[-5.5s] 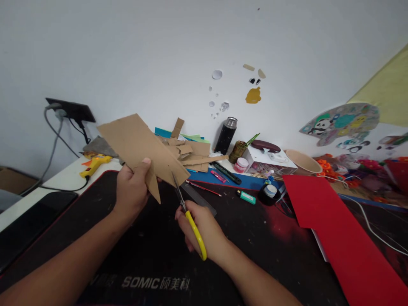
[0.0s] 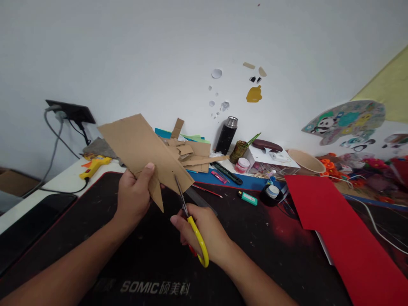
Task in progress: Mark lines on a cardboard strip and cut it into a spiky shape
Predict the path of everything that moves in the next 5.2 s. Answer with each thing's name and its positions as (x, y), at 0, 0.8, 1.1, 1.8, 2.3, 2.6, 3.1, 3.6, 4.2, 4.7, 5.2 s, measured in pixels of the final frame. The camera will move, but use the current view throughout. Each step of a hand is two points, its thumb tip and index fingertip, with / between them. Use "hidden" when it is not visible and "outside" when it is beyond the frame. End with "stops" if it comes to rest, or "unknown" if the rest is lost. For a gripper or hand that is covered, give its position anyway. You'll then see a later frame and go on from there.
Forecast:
brown notched cardboard strip: (143, 152) (143, 150) (141, 149) (143, 151) (144, 152) (145, 152) (142, 149) (147, 152) (150, 156) stops
right hand: (170, 219)/(178, 227) (166, 222)/(174, 227) (168, 219)/(177, 225) (175, 216)/(183, 228) (177, 216)/(184, 228) (170, 220)/(178, 227) (158, 243)/(171, 219) (165, 223)/(174, 220) (173, 215)/(181, 224) (175, 213)/(184, 225) (177, 214)/(184, 227)

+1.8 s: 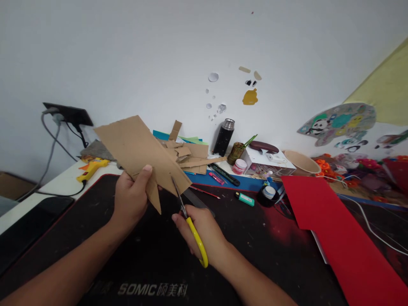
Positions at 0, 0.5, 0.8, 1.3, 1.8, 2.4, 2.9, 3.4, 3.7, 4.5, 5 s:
brown notched cardboard strip: (140, 154) (141, 155) (142, 154) (139, 152) (145, 155) (147, 158) (148, 158) (149, 159) (149, 160) (150, 160) (149, 156)
right hand: (172, 217)/(180, 230) (174, 217)/(181, 229) (168, 222)/(176, 229) (155, 244)/(168, 221) (163, 224)/(171, 221) (170, 217)/(178, 226) (172, 214)/(182, 227) (174, 216)/(181, 228) (174, 216)/(179, 229) (175, 216)/(180, 229) (169, 220)/(177, 231)

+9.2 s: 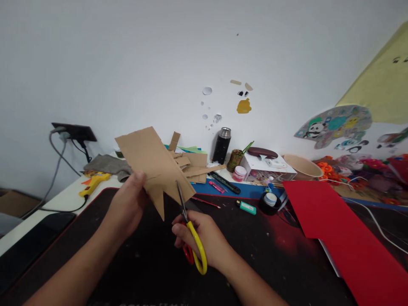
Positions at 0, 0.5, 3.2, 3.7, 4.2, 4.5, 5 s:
brown notched cardboard strip: (153, 165) (147, 167) hidden hidden (154, 173) stops
right hand: (165, 227)/(172, 228) (160, 254)/(167, 227) (172, 224)/(179, 232) (175, 225)/(181, 235) (178, 224)/(183, 235) (179, 225)/(182, 234) (175, 225)/(178, 234)

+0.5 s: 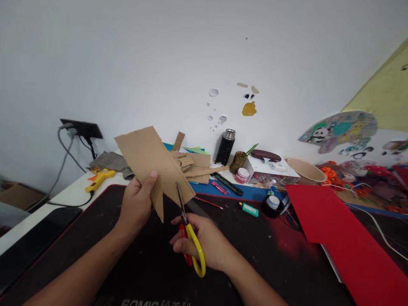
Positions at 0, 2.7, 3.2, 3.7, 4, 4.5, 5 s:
brown notched cardboard strip: (153, 166) hidden hidden (159, 172) stops
right hand: (165, 250)/(170, 225) (176, 222)/(182, 230) (178, 223)/(184, 234) (181, 223)/(186, 234) (182, 223)/(185, 233) (178, 223)/(181, 233) (175, 228)/(174, 226)

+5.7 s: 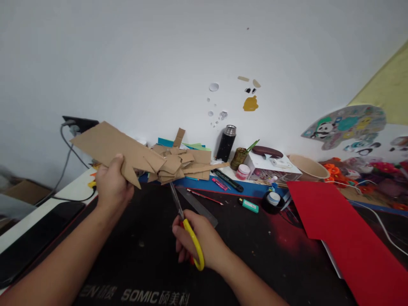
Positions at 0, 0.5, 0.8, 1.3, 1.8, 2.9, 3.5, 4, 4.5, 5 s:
brown notched cardboard strip: (119, 150) (162, 168) (174, 176) (195, 171) (194, 171) (152, 148) (173, 146) (182, 149) (182, 148) (179, 146)
scissors with yellow and red handles: (184, 222) (203, 204) (202, 206) (213, 197) (211, 199) (192, 214) stops
left hand: (125, 153)/(119, 155) (165, 169)/(163, 171) (178, 178)/(175, 180) (185, 192)/(183, 197) (190, 196)/(188, 194) (151, 164)/(146, 169) (168, 157)/(162, 163) (176, 161)/(170, 167) (176, 162)/(171, 163) (174, 161)/(169, 161)
right hand: (166, 231)/(172, 231) (190, 196)/(192, 201) (186, 201)/(190, 205) (199, 190)/(202, 196) (197, 192)/(200, 197) (183, 219)/(176, 213) (181, 208)/(179, 215) (176, 210)/(178, 217) (181, 206)/(181, 213) (178, 208)/(179, 215)

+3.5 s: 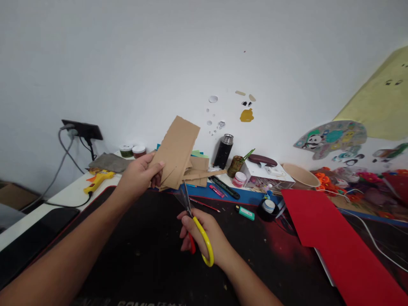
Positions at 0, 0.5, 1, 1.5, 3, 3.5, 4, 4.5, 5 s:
brown notched cardboard strip: (175, 152) (183, 156) (183, 155) (181, 153) (181, 154) (182, 155) (180, 156) (177, 157) (176, 159)
left hand: (171, 163)/(164, 168) (178, 168)/(172, 172) (177, 169)/(172, 169) (176, 167)/(171, 167) (176, 169)/(171, 168) (176, 169)/(171, 168) (175, 171)/(170, 172) (173, 172)/(169, 173) (172, 174)/(170, 173)
right hand: (182, 213)/(178, 221) (177, 216)/(177, 223) (181, 211)/(180, 219) (178, 213)/(179, 221) (178, 216)/(180, 223) (178, 215)/(180, 223) (178, 216)/(182, 225) stops

